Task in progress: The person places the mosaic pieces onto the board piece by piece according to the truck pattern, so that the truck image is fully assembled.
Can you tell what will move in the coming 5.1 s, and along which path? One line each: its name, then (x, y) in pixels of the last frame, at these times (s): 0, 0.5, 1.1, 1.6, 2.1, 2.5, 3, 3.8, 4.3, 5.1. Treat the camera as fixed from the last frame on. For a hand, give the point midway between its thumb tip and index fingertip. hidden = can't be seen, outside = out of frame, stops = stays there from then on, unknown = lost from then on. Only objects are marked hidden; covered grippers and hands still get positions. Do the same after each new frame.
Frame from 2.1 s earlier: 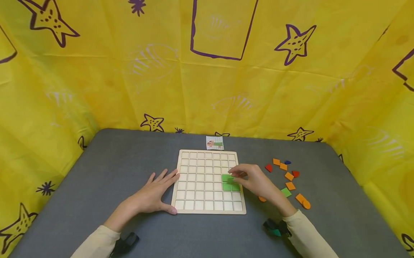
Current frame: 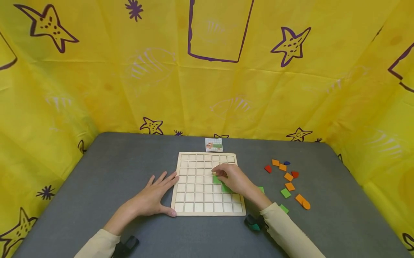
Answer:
green square tile: (261, 190) (261, 190) (261, 190) (261, 190) (261, 190) (261, 190) (261, 190) (258, 191) (253, 185) (235, 179)
right hand: (212, 177) (214, 176) (227, 176) (238, 180) (249, 184) (256, 187) (257, 192) (256, 190) (250, 184) (233, 177)

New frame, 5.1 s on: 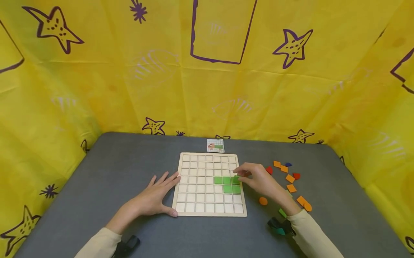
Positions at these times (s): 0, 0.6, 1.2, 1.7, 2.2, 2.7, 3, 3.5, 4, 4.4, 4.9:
green square tile: (236, 179) (223, 178) (212, 177) (209, 177) stops
right hand: (234, 178) (220, 177) (209, 177) (205, 176) (205, 179) (211, 173) (219, 172) (235, 174) (249, 181) (260, 186) (276, 198)

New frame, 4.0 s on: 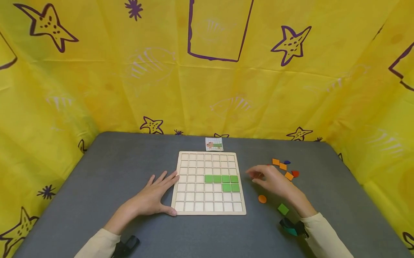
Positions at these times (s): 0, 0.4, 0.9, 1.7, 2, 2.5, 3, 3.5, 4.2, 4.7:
green square tile: (283, 209) (283, 209) (283, 209) (282, 208) (281, 206) (278, 201) (272, 194) (263, 191) (249, 189) (241, 189)
right hand: (248, 179) (258, 184) (275, 197) (278, 212) (277, 209) (277, 201) (271, 194) (261, 190) (246, 188) (239, 189)

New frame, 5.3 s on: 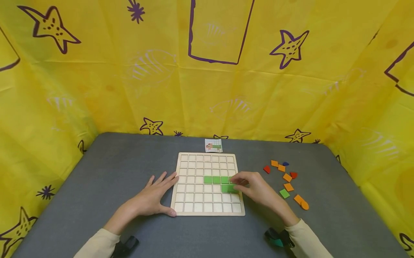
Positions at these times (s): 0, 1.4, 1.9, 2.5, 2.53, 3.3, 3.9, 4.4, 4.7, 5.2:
green square tile: (232, 188) (217, 188) stops
right hand: (229, 187) (215, 187) (214, 188) (220, 186) (221, 185) (239, 183) (252, 182) (265, 185) (270, 186) (279, 189)

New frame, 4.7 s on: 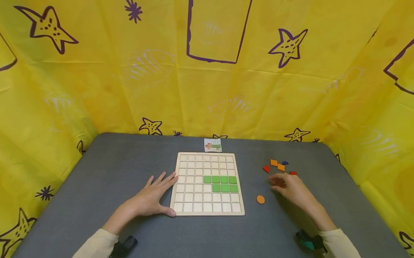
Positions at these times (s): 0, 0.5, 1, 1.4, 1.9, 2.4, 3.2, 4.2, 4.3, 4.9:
green square tile: (284, 193) (284, 193) (284, 192) (282, 191) (276, 189) (270, 186) (258, 184) (237, 180) (235, 181) (227, 185)
right hand: (269, 186) (278, 189) (280, 194) (279, 194) (276, 189) (269, 186) (257, 183) (236, 180) (235, 180) (224, 184)

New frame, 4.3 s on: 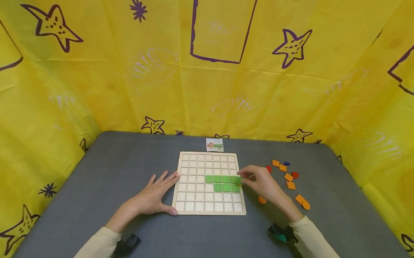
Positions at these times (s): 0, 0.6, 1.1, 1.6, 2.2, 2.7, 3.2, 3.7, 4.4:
green square tile: (237, 181) (229, 184) (217, 187) (210, 188) stops
right hand: (237, 180) (226, 184) (213, 187) (206, 187) (206, 187) (206, 189) (206, 189) (224, 183) (250, 180)

